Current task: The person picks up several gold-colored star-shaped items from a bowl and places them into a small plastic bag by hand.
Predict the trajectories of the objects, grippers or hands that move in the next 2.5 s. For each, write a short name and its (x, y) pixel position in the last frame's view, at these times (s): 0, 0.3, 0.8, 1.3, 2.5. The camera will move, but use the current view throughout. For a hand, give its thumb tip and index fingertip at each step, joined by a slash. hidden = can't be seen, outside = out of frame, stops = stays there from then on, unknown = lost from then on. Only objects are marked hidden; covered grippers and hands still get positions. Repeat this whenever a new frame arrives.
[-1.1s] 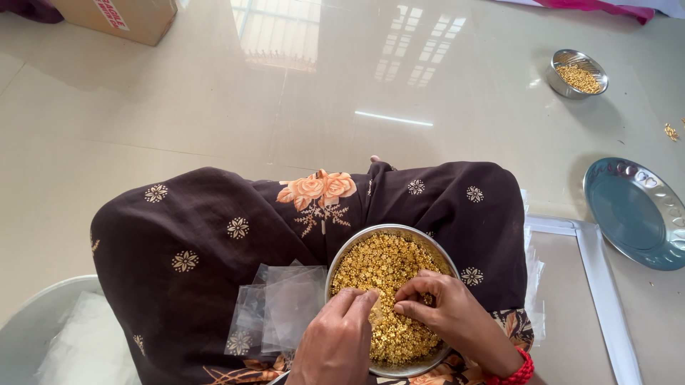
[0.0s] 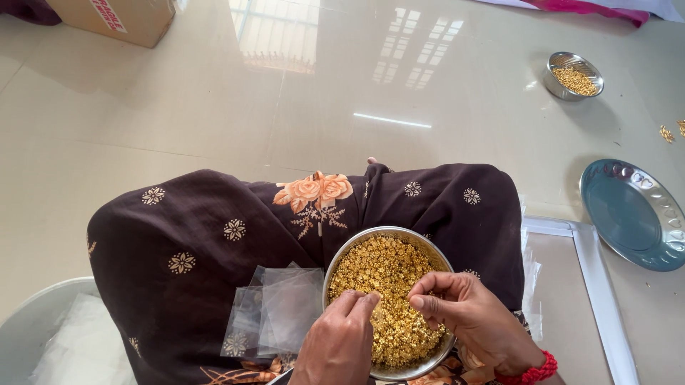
small clear plastic bag: (379, 308) (381, 310) (387, 322) (389, 321) (500, 271)
pinch of gold star-shaped items: (429, 298) (417, 304) (393, 315) hidden (501, 287)
left hand: (364, 318)/(371, 292) (368, 321)/(375, 292) (380, 321)/(381, 299) (385, 327)/(384, 301) (385, 294)/(375, 273)
right hand: (416, 299)/(412, 304) (420, 295)/(410, 298) (403, 324)/(395, 310) (405, 323)/(399, 301) (519, 289)/(520, 275)

